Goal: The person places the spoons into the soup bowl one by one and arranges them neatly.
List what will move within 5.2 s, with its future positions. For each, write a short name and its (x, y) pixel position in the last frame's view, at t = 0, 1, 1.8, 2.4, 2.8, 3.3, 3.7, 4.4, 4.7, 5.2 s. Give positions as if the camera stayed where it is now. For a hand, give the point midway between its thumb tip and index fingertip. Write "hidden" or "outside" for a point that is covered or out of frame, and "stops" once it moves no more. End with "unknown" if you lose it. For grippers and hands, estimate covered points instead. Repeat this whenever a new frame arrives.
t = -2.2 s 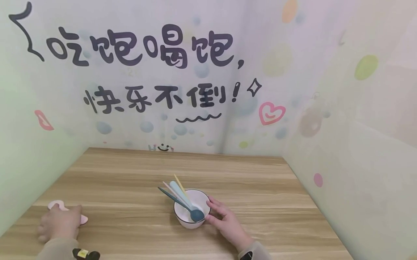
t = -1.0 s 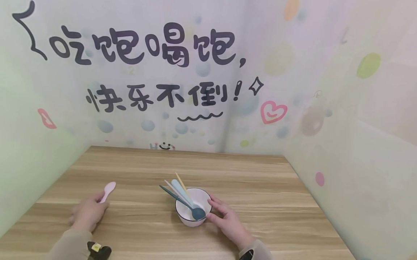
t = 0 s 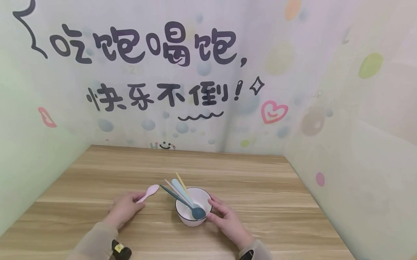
pink plastic spoon: (143, 199) (142, 198) (135, 194) (135, 194) (135, 194) (136, 194) (136, 193) (132, 185) (131, 181) (140, 177)
left hand: (146, 198) (138, 202) (131, 195) (135, 199) (134, 198) (134, 197) (133, 197) (129, 191) (127, 186) (135, 182)

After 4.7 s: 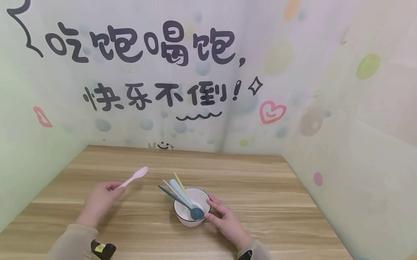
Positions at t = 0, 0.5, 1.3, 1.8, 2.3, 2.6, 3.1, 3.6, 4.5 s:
pink plastic spoon: (128, 181) (138, 178) (160, 190) (165, 196) (170, 200) (173, 203) (176, 203) (180, 205) (183, 207)
left hand: (125, 186) (133, 183) (154, 195) (160, 199) (163, 202) (165, 204) (168, 204) (172, 204) (175, 204)

